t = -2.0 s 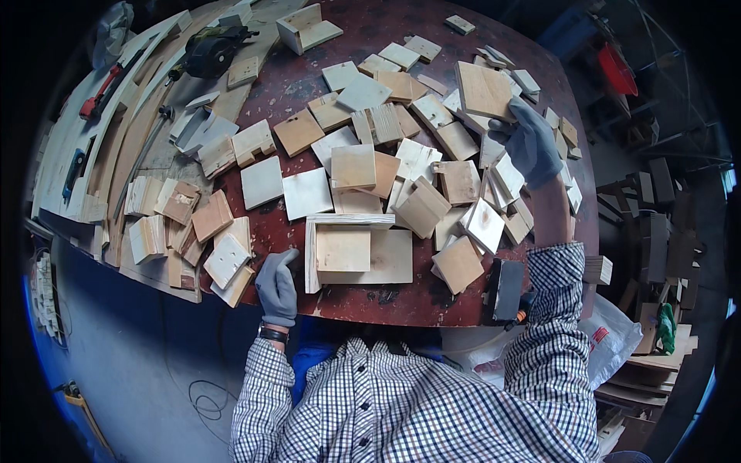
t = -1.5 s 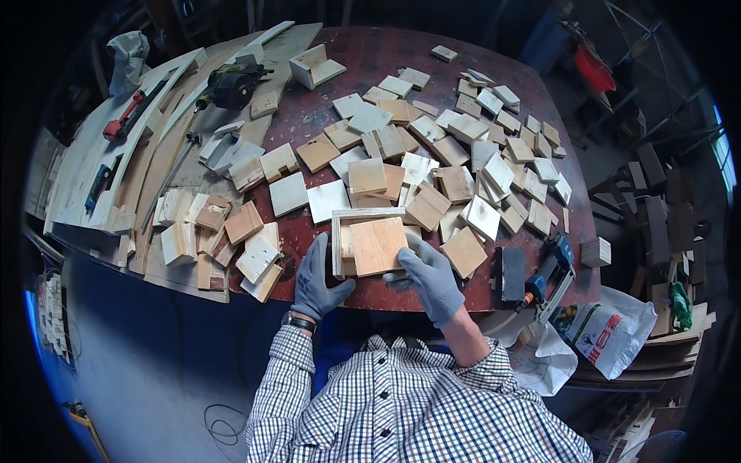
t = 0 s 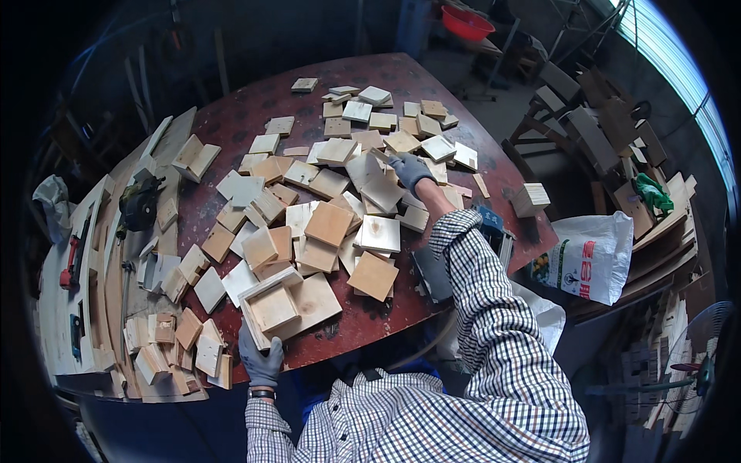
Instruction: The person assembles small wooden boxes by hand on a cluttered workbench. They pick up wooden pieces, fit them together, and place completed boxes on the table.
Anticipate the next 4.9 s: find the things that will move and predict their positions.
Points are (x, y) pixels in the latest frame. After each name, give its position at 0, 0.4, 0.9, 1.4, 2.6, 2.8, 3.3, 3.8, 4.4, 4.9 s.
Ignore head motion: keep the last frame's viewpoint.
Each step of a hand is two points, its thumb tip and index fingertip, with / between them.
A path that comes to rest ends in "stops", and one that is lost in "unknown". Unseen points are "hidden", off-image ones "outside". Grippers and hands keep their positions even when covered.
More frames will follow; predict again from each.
three-sided wooden corner jig: (287, 306) (287, 306) (287, 307) (285, 307) (287, 313) (287, 313) (294, 324) (296, 334) (293, 316) (293, 311)
grey-white wooden square: (368, 176) (319, 183) stops
pale wooden square: hidden (374, 192) (399, 171) (416, 187) hidden hidden hidden hidden hidden hidden
whitish wooden square: (357, 111) (357, 111) (357, 111) (357, 111) (357, 111) (357, 111) (357, 111) (337, 92) (299, 138) hidden
left hand: (276, 341)/(247, 320) (275, 342)/(247, 321) (277, 343)/(248, 320) (276, 345)/(246, 323) (279, 352)/(248, 333) (282, 352)/(249, 333) (292, 370)/(257, 347) (292, 383)/(262, 356) (295, 359)/(260, 334) (300, 352)/(263, 329)
right hand: (386, 164)/(394, 166) (365, 216)/(373, 186) (407, 162)/(406, 157) (427, 172)/(430, 171) (363, 186)/(372, 178) (367, 164)/(375, 164) (339, 108)/(347, 93) (339, 102)/(344, 92) (314, 126)/(314, 130) (256, 170)/(259, 156)

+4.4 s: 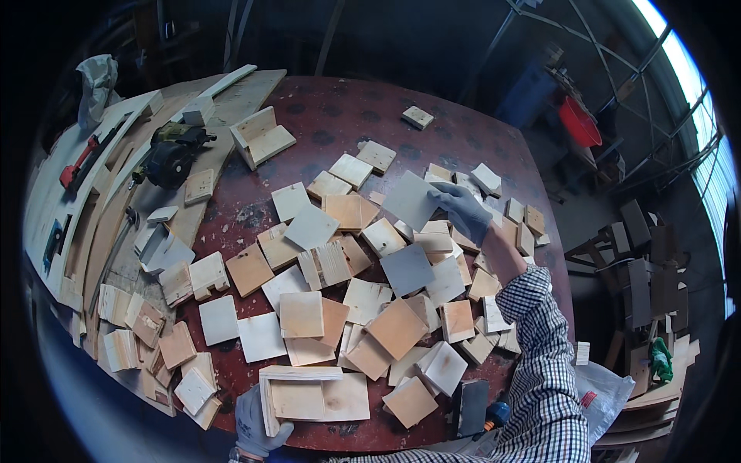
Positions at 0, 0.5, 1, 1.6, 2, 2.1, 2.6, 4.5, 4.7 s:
three-sided wooden corner jig: (313, 394) (320, 393) (322, 394) (319, 381) (316, 381) (317, 381) (321, 381) (285, 370) (288, 375)
tan plywood square: (301, 314) (301, 314) (301, 314) (301, 314) (301, 314) (301, 314) (316, 254) (294, 397) (297, 399)
reddish-brown wooden square: (333, 321) (333, 321) (333, 321) (333, 321) (333, 321) (333, 321) (337, 294) (337, 273) (337, 273)
light brown wooden square: (343, 211) (343, 211) (345, 192) (349, 166) (359, 228) (377, 228) stops
left hand: (292, 426)/(264, 387) (304, 426)/(271, 388) (307, 426)/(274, 386) (301, 411)/(270, 375) (299, 408)/(268, 372) (298, 409)/(267, 373) (300, 411)/(269, 374) (285, 406)/(245, 364) (285, 409)/(247, 374)
right hand: (431, 190)/(423, 188) (333, 196)/(342, 178) (324, 182)/(334, 177) (373, 162)/(364, 163) (356, 246)/(364, 217) (320, 305)/(306, 259) (319, 271)/(327, 215) (305, 404)/(328, 359) (305, 411)/(334, 363)

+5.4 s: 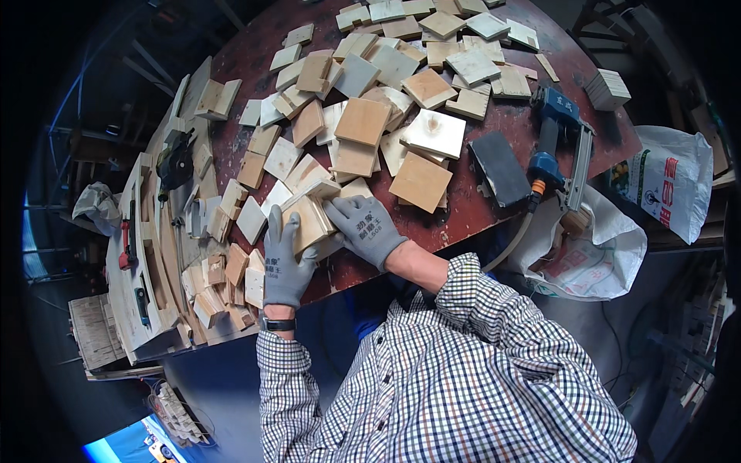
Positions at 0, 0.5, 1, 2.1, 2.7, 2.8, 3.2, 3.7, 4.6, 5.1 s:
tan plywood square: (303, 222) (306, 225) (306, 224) (295, 229) (269, 205) (292, 210) (315, 225) (295, 228) stops
left hand: (313, 249)/(296, 213) (306, 254)/(292, 217) (311, 251)/(293, 218) (324, 242)/(277, 231) (321, 229)/(288, 225) (321, 229)/(289, 225) (320, 232)/(288, 226) (321, 231)/(289, 228) (316, 241)/(276, 225) (314, 244)/(284, 223)
right hand: (340, 235)/(328, 204) (346, 223)/(326, 207) (339, 234)/(332, 211) (336, 234)/(315, 203) (320, 181)/(321, 183) (339, 181)/(341, 195) (344, 195)/(357, 209) (326, 213)/(336, 176) (350, 225)/(316, 189) (328, 246)/(313, 187)

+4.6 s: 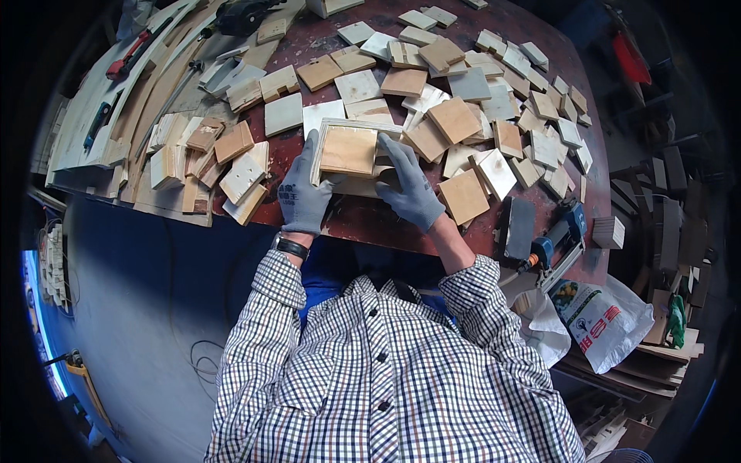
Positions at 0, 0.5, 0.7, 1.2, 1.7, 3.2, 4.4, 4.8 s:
tan plywood square: (348, 150) (345, 151) (341, 152) (334, 151) (327, 156) (341, 156) (350, 148) (350, 150)
left hand: (333, 178)/(315, 135) (331, 179)/(325, 139) (329, 179)/(322, 140) (327, 179)/(306, 145) (323, 185)/(296, 155) (341, 187)/(322, 148) (325, 185)/(330, 140) (331, 183)/(328, 133)
right hand: (380, 187)/(383, 136) (351, 190)/(382, 132) (379, 187)/(422, 150) (353, 197)/(372, 158) (371, 195)/(377, 161) (374, 179)/(383, 155) (360, 168)/(373, 150) (357, 183)/(369, 138)

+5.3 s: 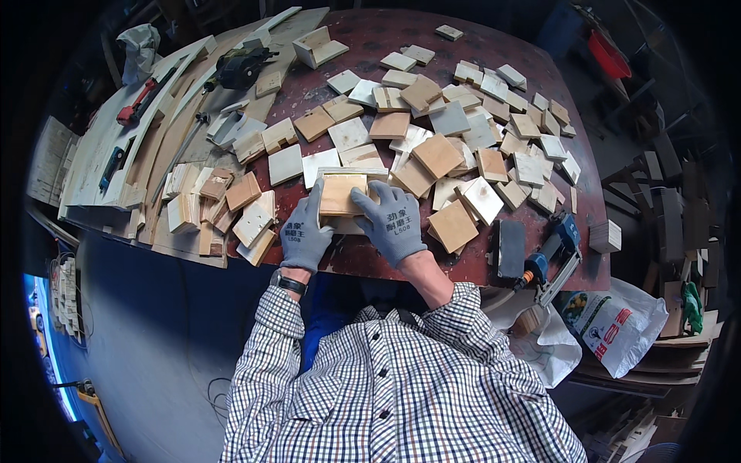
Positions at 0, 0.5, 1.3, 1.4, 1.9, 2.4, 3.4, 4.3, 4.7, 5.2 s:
stack of pale wooden squares: hidden (345, 198) (345, 198) (345, 198) (345, 198) (345, 198) (352, 194) (414, 204) (370, 203) (372, 208)
tan plywood square: (343, 194) (421, 180) (410, 206) (410, 205) (405, 203) (396, 217) hidden hidden (339, 212) (339, 212)
left hand: (325, 229)/(317, 180) (336, 223)/(319, 180) (331, 225)/(321, 181) (330, 224)/(320, 181) (330, 220)/(315, 180) (340, 248)/(332, 232) (341, 226)/(324, 204) (344, 234)/(311, 207) (352, 240)/(316, 203) (353, 228)/(321, 201)
right hand: (361, 220)/(357, 192) (439, 198)/(440, 193) (430, 211)/(427, 213) (430, 212)/(427, 214) (417, 219)/(421, 211) (401, 230)/(406, 214) (357, 188)/(371, 211) (424, 196)/(427, 211) (379, 202)/(381, 213) (384, 205)/(382, 214)

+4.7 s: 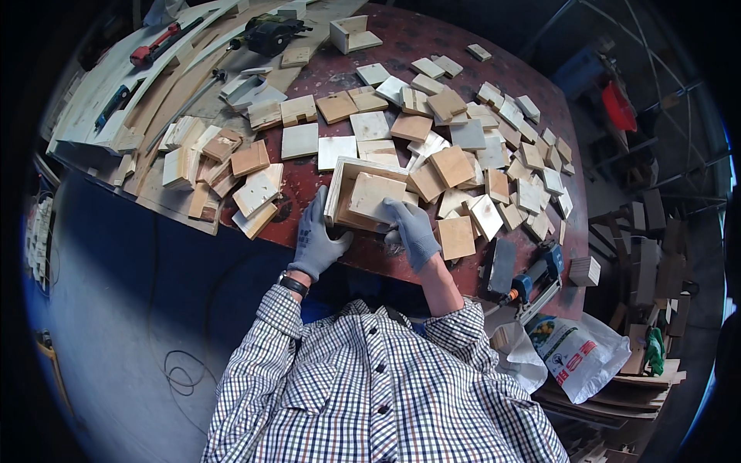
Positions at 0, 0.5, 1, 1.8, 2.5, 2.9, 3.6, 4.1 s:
three-sided wooden corner jig: (359, 194) (357, 194) (364, 191) (361, 192) (351, 193) (331, 207) (314, 219) (345, 209)
stack of pale wooden squares: (377, 198) (379, 203) (367, 190) (349, 188) (328, 193) (311, 205) (306, 212) (320, 208)
left hand: (350, 232)/(322, 187) (353, 220)/(326, 187) (352, 220)/(329, 186) (344, 215)/(325, 196) (327, 217)/(307, 200) (300, 235)/(284, 208) (278, 241)/(260, 226) (310, 225)/(293, 208)
right hand: (390, 198)/(385, 210) (394, 203)/(387, 211) (371, 213)/(387, 194) (370, 220)/(375, 201) (358, 223)/(369, 209) (360, 231)/(367, 209) (346, 231)/(364, 208) (389, 219)/(390, 201)

